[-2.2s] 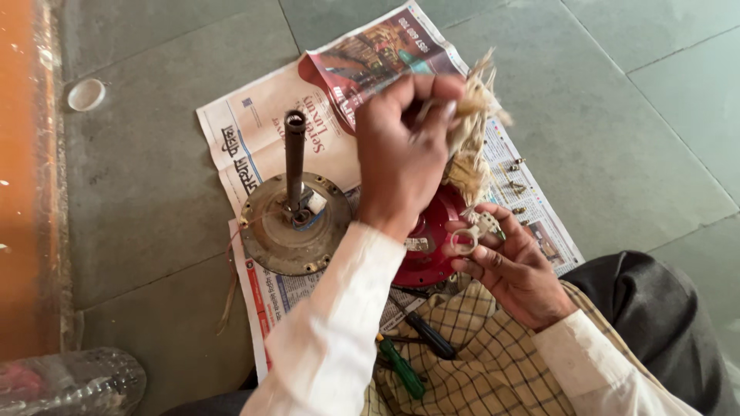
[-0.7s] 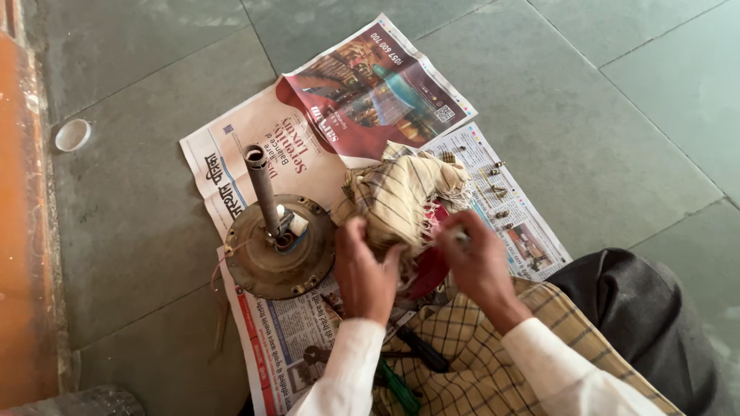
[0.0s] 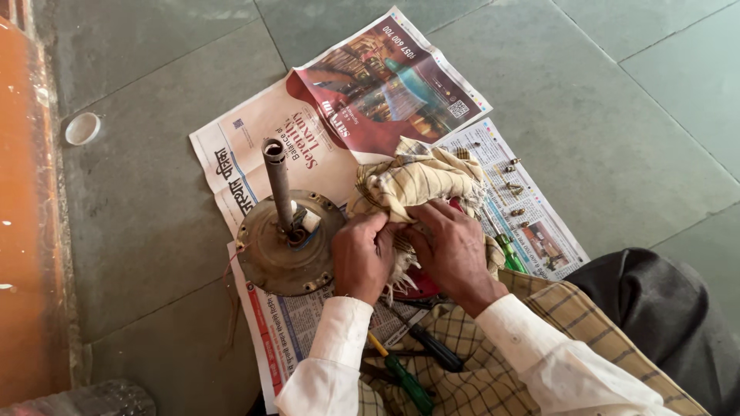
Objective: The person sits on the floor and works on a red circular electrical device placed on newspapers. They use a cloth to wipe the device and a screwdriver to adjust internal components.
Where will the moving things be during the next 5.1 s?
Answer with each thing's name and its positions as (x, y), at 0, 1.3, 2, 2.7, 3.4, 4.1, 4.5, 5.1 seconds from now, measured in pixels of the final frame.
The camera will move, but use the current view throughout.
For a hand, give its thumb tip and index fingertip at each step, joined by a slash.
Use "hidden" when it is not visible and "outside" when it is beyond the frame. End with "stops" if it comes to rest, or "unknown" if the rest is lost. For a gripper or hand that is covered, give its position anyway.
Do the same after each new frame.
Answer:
yellow checked cloth: (419, 185) (412, 183) (416, 179) (400, 181) (413, 183) (407, 173) (406, 180) (394, 187)
small white plastic ring clamp: hidden hidden hidden hidden (439, 223) (435, 202) (443, 195) hidden
left hand: (386, 227)/(388, 221) (402, 237)/(398, 212) (406, 214)/(403, 208) (363, 190)/(376, 186) (394, 229)/(393, 221) (387, 229)/(390, 220) (376, 215)/(381, 210) (362, 208)/(361, 200)
right hand: (411, 231)/(413, 211) (415, 234)/(424, 226) (407, 233)/(428, 224) (403, 193)/(411, 181) (423, 231)/(416, 215) (416, 225)/(415, 214) (418, 207)/(412, 197) (418, 199)/(418, 184)

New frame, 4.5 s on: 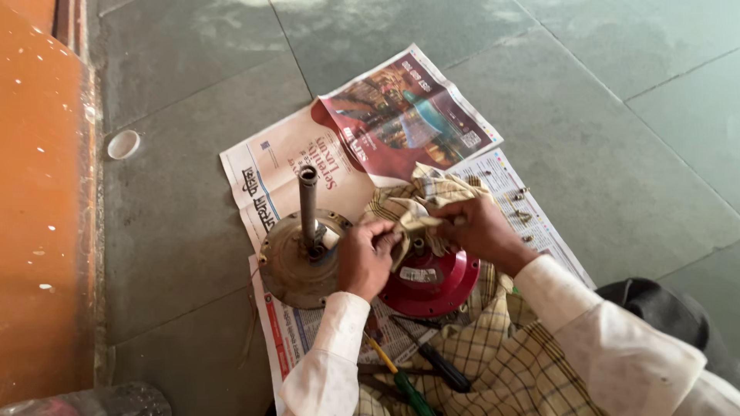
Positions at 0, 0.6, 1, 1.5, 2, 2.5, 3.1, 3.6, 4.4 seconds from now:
yellow checked cloth: (423, 203) (411, 209) (435, 194) (418, 193) (435, 203) (443, 201) (423, 207) (413, 203) (405, 207)
small white plastic ring clamp: (458, 220) hidden hidden hidden hidden (482, 171) (467, 203) hidden hidden
left hand: (393, 235)/(397, 230) (380, 228)/(379, 220) (410, 186)/(418, 185) (417, 198)/(406, 203) (411, 187)/(407, 182) (429, 193)/(414, 185) (400, 176)/(403, 187) (384, 256)/(396, 241) (392, 242)/(393, 234)
right hand: (434, 230)/(428, 220) (434, 221)/(435, 207) (424, 224)/(424, 154) (424, 196)/(423, 190) (448, 190)/(444, 180) (452, 173)/(458, 173) (430, 213)/(417, 188) (422, 241)/(424, 232) (412, 243)/(414, 228)

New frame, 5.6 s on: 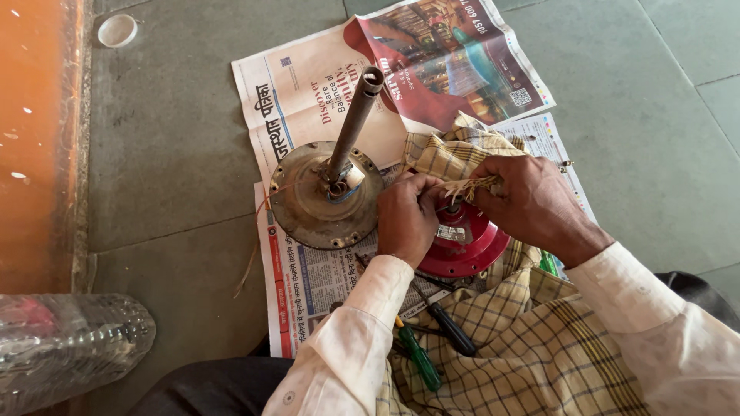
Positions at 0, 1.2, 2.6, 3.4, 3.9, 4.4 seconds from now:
yellow checked cloth: (458, 155) (467, 153) (450, 158) (461, 156) (456, 154) (481, 168)
left hand: (436, 189)/(439, 186) (440, 202)/(446, 203) (423, 214)/(438, 204) (420, 187)/(424, 187) (448, 272)/(444, 258) (422, 207)/(426, 214)
right hand: (478, 198)/(478, 182) (491, 206)/(490, 187) (474, 185)/(479, 185) (477, 184)/(474, 182) (458, 193)/(457, 181) (475, 228)/(482, 219)

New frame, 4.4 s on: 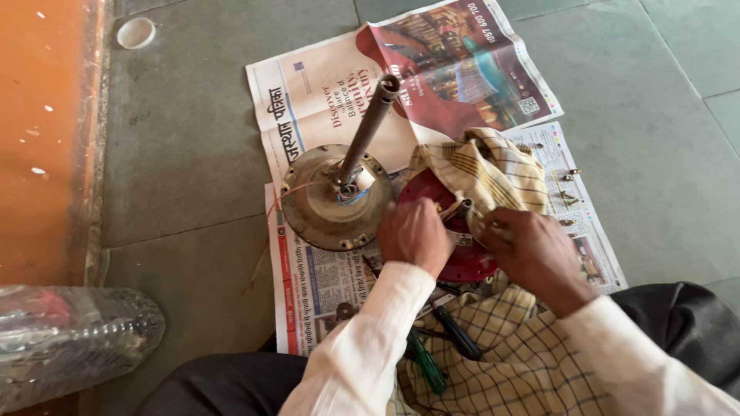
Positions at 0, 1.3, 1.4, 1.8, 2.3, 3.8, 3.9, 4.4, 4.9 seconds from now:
yellow checked cloth: (486, 173) (491, 166) (488, 168) (495, 171) (496, 168) (486, 169) (483, 166) (490, 164) (467, 139)
left hand: (427, 211)/(431, 217) (433, 188)/(426, 193) (443, 179)/(436, 185) (459, 181)/(455, 177) (443, 188)/(440, 188) (439, 214)/(439, 203) (438, 212)/(436, 198) (420, 198)/(432, 173) (392, 217)/(404, 204)
right hand: (479, 232)/(486, 224) (482, 220)/(477, 219) (474, 227)/(474, 223) (450, 219)/(456, 214) (481, 213)/(488, 208) (466, 219)/(470, 214) (463, 218)/(471, 214) (461, 222)/(461, 193) (459, 94)/(456, 72)

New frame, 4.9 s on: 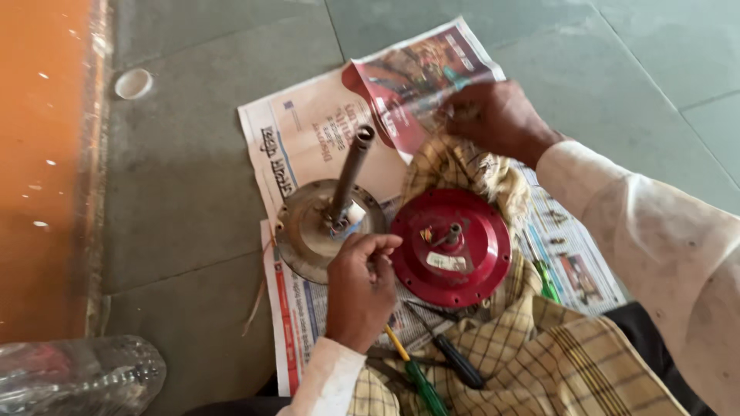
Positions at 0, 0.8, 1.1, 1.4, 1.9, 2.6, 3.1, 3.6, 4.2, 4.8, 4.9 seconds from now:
yellow checked cloth: (462, 166) (489, 175) (474, 165) (466, 161) stops
small white plastic ring clamp: hidden (538, 253) (532, 246) (518, 245) (496, 244) (487, 229) (484, 225) stops
left hand: (385, 254)/(397, 240) (490, 160)/(487, 126) (442, 124)/(446, 116) (481, 194)/(477, 193) (510, 263)/(496, 265) (496, 253)/(499, 245) (498, 262)/(501, 248) (462, 240)/(455, 225) (461, 238)/(460, 227) (477, 249)/(465, 223) (467, 243)/(456, 223)
right hand: (450, 125)/(445, 104) (546, 235)/(536, 227) (553, 232)/(541, 223) (538, 239)/(520, 212) (516, 241)/(499, 222) (500, 238)/(495, 228) (494, 243)/(495, 226) (492, 243)/(498, 227) (490, 243)/(496, 228) (484, 244)/(504, 222) (484, 245)/(503, 221)

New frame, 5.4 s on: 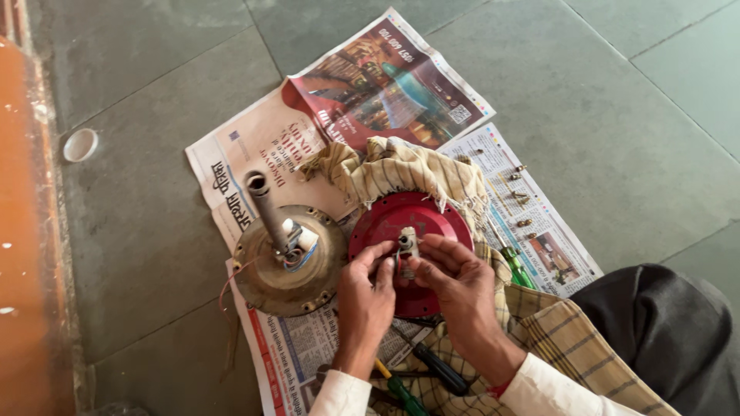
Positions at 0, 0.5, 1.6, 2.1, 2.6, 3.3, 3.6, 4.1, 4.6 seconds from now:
green-handled steel screwdriver: (510, 258) (510, 258) (510, 258) (510, 258) (510, 258) (510, 258) (510, 258) (506, 254) (529, 239)
right hand: (417, 263)/(425, 240) (415, 262)/(417, 243) (421, 236)/(419, 231) (418, 237)/(416, 230) (416, 238)/(415, 231) (426, 238)/(418, 224) (520, 234)/(516, 232) (509, 278)/(523, 262) (542, 266)/(561, 257)

